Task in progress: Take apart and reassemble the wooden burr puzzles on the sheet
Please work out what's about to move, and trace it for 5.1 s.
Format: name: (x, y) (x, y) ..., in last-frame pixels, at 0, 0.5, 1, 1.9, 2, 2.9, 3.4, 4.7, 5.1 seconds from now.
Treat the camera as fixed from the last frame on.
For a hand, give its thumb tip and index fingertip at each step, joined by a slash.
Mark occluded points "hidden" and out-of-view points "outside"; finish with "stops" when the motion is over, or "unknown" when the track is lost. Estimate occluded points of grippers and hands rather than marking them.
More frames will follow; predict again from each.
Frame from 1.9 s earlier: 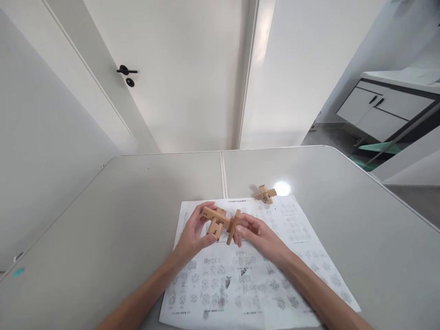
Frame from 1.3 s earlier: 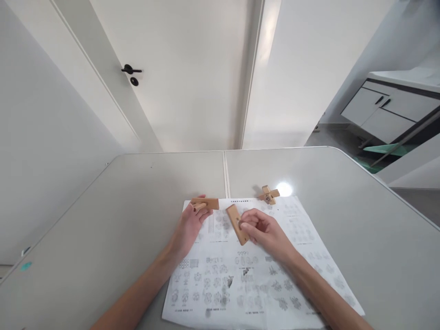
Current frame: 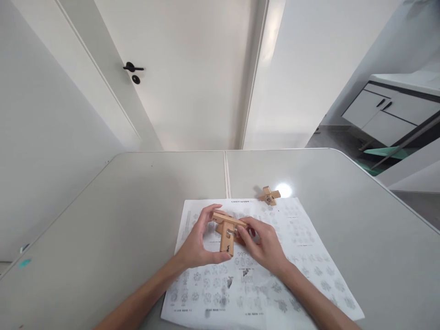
wooden slat with cross-shaped hole: (238, 236) (238, 236) (238, 236) (238, 236) (238, 236) (224, 229) (200, 206) stops
wooden slat with long slot: (230, 219) (232, 214) (232, 217) (231, 217) (231, 217) (223, 219) (196, 201) (191, 204) (191, 204)
wooden slat with side notch: (227, 237) (230, 236) (223, 236) (232, 253) (232, 254) (227, 241) (205, 212) stops
pale wooden block burr puzzle: (269, 195) (269, 195) (269, 195) (269, 195) (269, 195) (269, 195) (269, 195) (227, 229) (228, 236)
left hand: (230, 258)/(221, 208) (231, 252)/(218, 206) (222, 222)/(214, 213) (234, 253)/(239, 252) (234, 254)/(238, 253) (221, 235)/(219, 223) (202, 208)/(197, 202) (229, 244)/(226, 215) (234, 260)/(230, 223)
right hand: (241, 227)/(237, 230) (244, 223)/(241, 225) (244, 226)/(240, 226) (243, 219)/(247, 226) (242, 219)/(245, 224) (242, 222)/(237, 217) (253, 210)/(255, 205) (239, 231)/(234, 230) (233, 244)/(229, 246)

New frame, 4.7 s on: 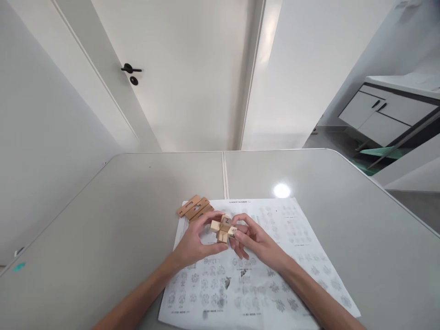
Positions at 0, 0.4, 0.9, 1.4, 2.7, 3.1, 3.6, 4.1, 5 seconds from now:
left hand: (227, 246)/(224, 216) (232, 261)/(228, 224) (235, 259)/(225, 225) (229, 241)/(220, 217) (225, 233)/(220, 211) (236, 251)/(226, 220) (229, 240)/(222, 215) (229, 246)/(228, 219) (227, 244)/(228, 219)
right hand: (236, 232)/(232, 231) (230, 246)/(227, 247) (229, 240)/(230, 238) (234, 228)/(233, 225) (228, 240)/(232, 217) (235, 230)/(231, 224) (239, 227)/(236, 228) (244, 218)/(238, 224) (235, 232)/(224, 232)

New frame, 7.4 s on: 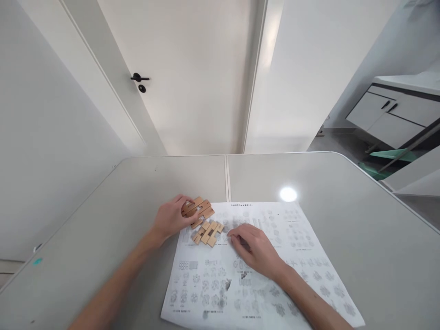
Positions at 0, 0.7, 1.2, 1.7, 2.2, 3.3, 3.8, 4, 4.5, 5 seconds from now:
wooden slat with cross-shaped hole: (199, 208) (207, 208) (212, 205) (274, 213) (267, 218) (245, 202) (234, 199) (235, 199) (242, 204) (234, 197)
wooden slat with long slot: (192, 204) (204, 203) (208, 201) (242, 207) (283, 214) (276, 210) (257, 207) (252, 211) (256, 213) (258, 213)
wooden slat with side notch: (203, 216) (216, 216) (222, 215) (250, 216) (281, 218) (268, 208) (245, 214) (242, 217) (247, 218) (241, 210)
left hand: (198, 212)/(192, 206) (200, 216)/(188, 212) (207, 213)/(193, 210) (266, 212)/(256, 209) (252, 222)/(250, 231) (242, 207)/(245, 215) (234, 206)/(240, 204) (234, 207)/(240, 203) (240, 212)/(245, 202) (232, 206)/(236, 195)
right hand: (235, 238)/(229, 241) (238, 236)/(232, 240) (237, 231)/(231, 228) (269, 201)/(260, 198) (268, 201)/(260, 203) (265, 202)/(258, 204) (251, 210)/(253, 226) (246, 215)/(251, 227) (249, 215)/(258, 229) (248, 215)/(247, 213)

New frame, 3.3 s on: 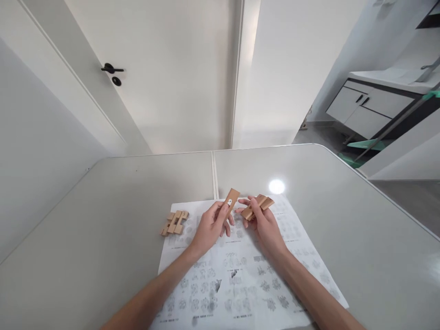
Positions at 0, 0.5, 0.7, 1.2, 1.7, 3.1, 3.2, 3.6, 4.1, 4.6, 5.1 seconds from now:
wooden slat with cross-shaped hole: (230, 202) (221, 199) (223, 199) (230, 204) (221, 198) (206, 195) (205, 195) (207, 196) (217, 199) (226, 203) (232, 209)
wooden slat with long slot: (261, 207) (248, 208) (243, 212) (246, 214) (248, 213) (244, 218) (244, 219) (242, 219) (244, 207) (232, 213) (233, 217)
wooden slat with side notch: (253, 206) (234, 216) (230, 219) (235, 219) (227, 211) (222, 212) (221, 212) (223, 215) (226, 220) hidden hidden
left hand: (228, 206)/(232, 214) (220, 205)/(227, 203) (220, 207)/(227, 202) (226, 212)/(232, 201) (218, 206)/(222, 194) unknown
right hand: (251, 199)/(245, 202) (237, 209)/(241, 225) (232, 214)/(239, 226) (236, 214)/(245, 228) (234, 214)/(234, 212) (230, 218)/(238, 219) (230, 218)/(236, 219) (234, 218)/(234, 219) (240, 209)/(237, 211) (230, 215)/(231, 230) (230, 216)/(234, 232)

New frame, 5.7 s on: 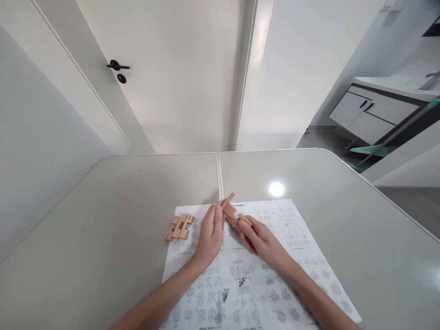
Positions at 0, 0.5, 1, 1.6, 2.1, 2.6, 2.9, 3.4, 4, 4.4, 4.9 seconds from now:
wooden slat with cross-shaped hole: (227, 201) (227, 200) (230, 205) (237, 208) (234, 209) (227, 207) (227, 208) (226, 210) (231, 216) (229, 218) (231, 226)
wooden slat with long slot: (233, 214) (234, 218) (235, 217) (233, 213) (234, 216) (230, 217) (228, 217) (227, 222) (236, 234) (234, 232) (232, 236)
wooden slat with side notch: hidden hidden hidden hidden hidden hidden (242, 220) (249, 204) (242, 216) (238, 218) (227, 225)
left hand: (222, 206)/(231, 211) (221, 205)/(221, 223) (226, 208)/(233, 217) (229, 212)/(232, 224) (226, 208)/(232, 223) (218, 203)/(221, 222) (218, 203)/(222, 221) (218, 204)/(221, 220) (229, 208)/(234, 222) stops
right hand: (240, 220)/(242, 235) (236, 226)/(239, 238) (236, 224)/(240, 239) (236, 224)/(238, 237) (236, 225)/(239, 238) (239, 226)/(240, 220) (242, 223)/(242, 222) (256, 206)/(252, 204) (251, 212)/(247, 215) (246, 217)/(240, 218) (239, 225)/(238, 224)

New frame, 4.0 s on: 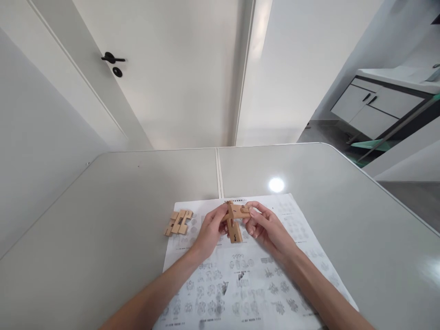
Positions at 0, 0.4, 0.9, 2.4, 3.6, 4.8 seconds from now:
wooden slat with cross-shaped hole: (230, 212) (228, 214) (230, 222) (279, 192) stops
wooden slat with long slot: (234, 229) (233, 228) (230, 232) (279, 192) stops
wooden slat with side notch: (241, 212) (237, 214) (226, 221) (279, 192) stops
pale wooden block burr puzzle: (179, 223) (179, 223) (179, 223) (179, 223) (179, 223) (235, 226)
left hand: (227, 204)/(233, 218) (228, 206)/(232, 218) (226, 206)/(233, 215) (222, 199)/(232, 200) (226, 221)/(231, 226) (245, 242)/(236, 221)
right hand: (250, 208)/(246, 211) (245, 213)/(239, 214) (238, 220)/(237, 220) (274, 193)/(276, 195) (239, 212)/(241, 221) (249, 206)/(249, 214)

